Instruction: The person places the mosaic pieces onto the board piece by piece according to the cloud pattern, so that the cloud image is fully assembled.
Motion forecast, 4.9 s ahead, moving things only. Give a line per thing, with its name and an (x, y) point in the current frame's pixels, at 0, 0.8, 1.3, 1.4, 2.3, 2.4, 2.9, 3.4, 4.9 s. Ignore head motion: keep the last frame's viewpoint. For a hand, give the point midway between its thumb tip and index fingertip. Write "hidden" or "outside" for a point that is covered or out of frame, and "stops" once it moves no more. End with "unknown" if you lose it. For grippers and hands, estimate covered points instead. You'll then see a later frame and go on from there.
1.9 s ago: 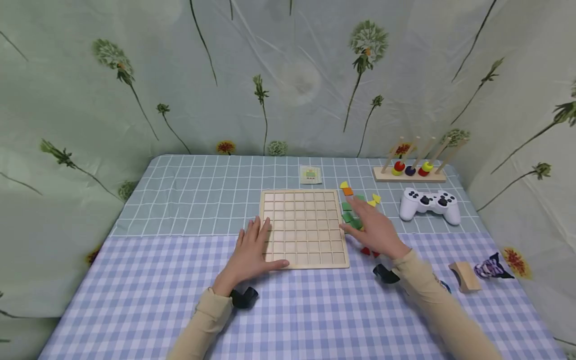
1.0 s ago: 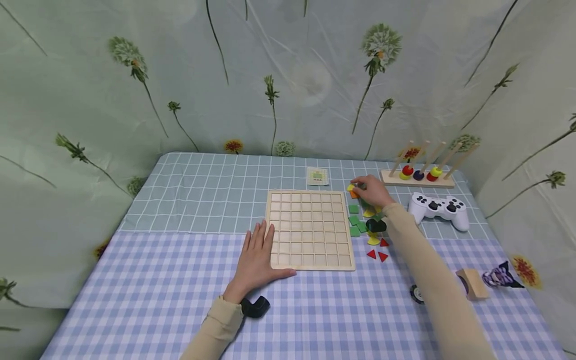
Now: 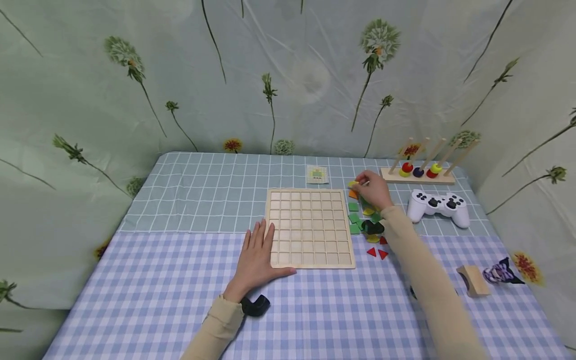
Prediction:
yellow triangle tile: (353, 184) (301, 205) stops
orange square tile: (353, 194) (353, 194) (353, 194) (353, 194) (353, 194) (353, 194) (353, 193) (354, 193) (305, 204)
right hand: (353, 184) (302, 203) (296, 202) (296, 202) (295, 205) (297, 204) (341, 189) (351, 193) (305, 203)

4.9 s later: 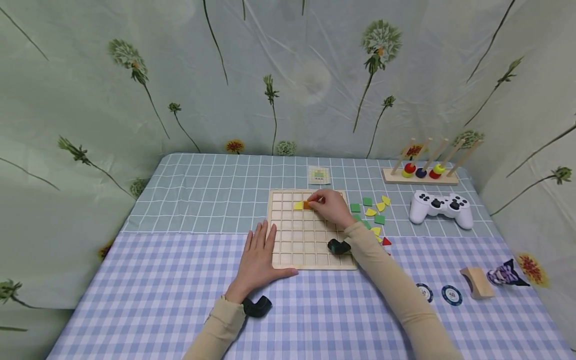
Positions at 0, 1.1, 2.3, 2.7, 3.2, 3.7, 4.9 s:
yellow triangle tile: (371, 212) (371, 212) hidden (369, 209) (367, 207) (361, 204) (316, 205)
right hand: (307, 203) (318, 202) (367, 212) (368, 211) (366, 211) (360, 207) (316, 205)

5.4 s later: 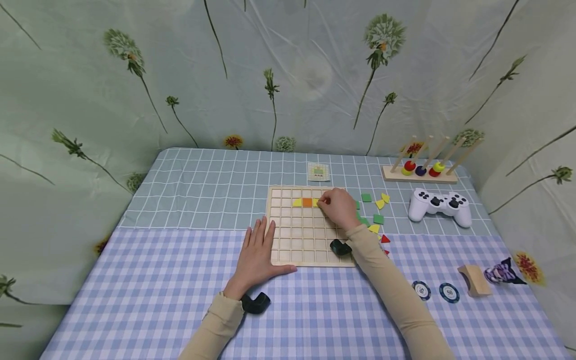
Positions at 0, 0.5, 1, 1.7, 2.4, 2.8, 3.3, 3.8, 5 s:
yellow triangle tile: (386, 198) (386, 198) (385, 197) (384, 197) (384, 203) (384, 204) (357, 201) (316, 201) (286, 212)
right hand: (317, 204) (343, 200) (378, 198) (386, 199) (386, 206) (384, 205) (354, 202) (312, 204) (284, 210)

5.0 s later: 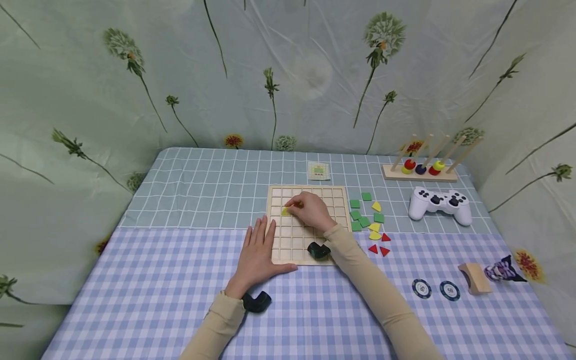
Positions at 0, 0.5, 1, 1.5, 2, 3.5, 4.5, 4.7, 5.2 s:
green square tile: (355, 204) (355, 204) (355, 204) (356, 204) (352, 203) (297, 210) stops
right hand: (284, 209) (292, 209) (340, 199) (353, 205) (351, 205) (296, 209) (304, 211) (323, 207) (357, 210)

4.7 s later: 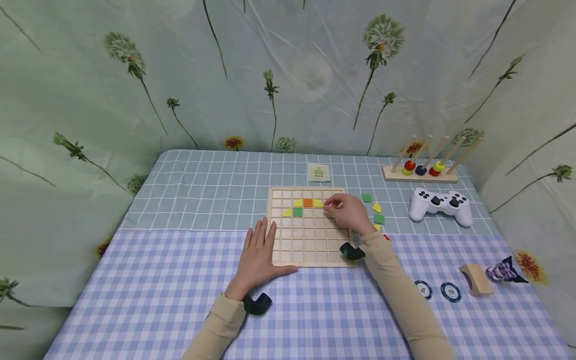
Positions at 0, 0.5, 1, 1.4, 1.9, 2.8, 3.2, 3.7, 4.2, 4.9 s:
green square tile: (355, 217) (355, 217) (355, 216) (358, 214) (328, 210) (308, 212) stops
right hand: (323, 208) (357, 211) (355, 218) (358, 215) (327, 211) (306, 211) (311, 215) (352, 200) (366, 198) (357, 203)

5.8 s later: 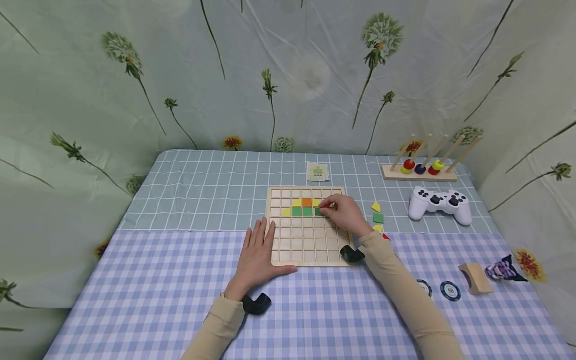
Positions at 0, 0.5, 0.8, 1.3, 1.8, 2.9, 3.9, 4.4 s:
yellow triangle tile: (376, 207) (376, 207) (376, 207) hidden hidden (375, 207) (329, 212) (328, 212)
right hand: (318, 210) (317, 210) (316, 212) (336, 208) (368, 201) (372, 204) (325, 211) (326, 211)

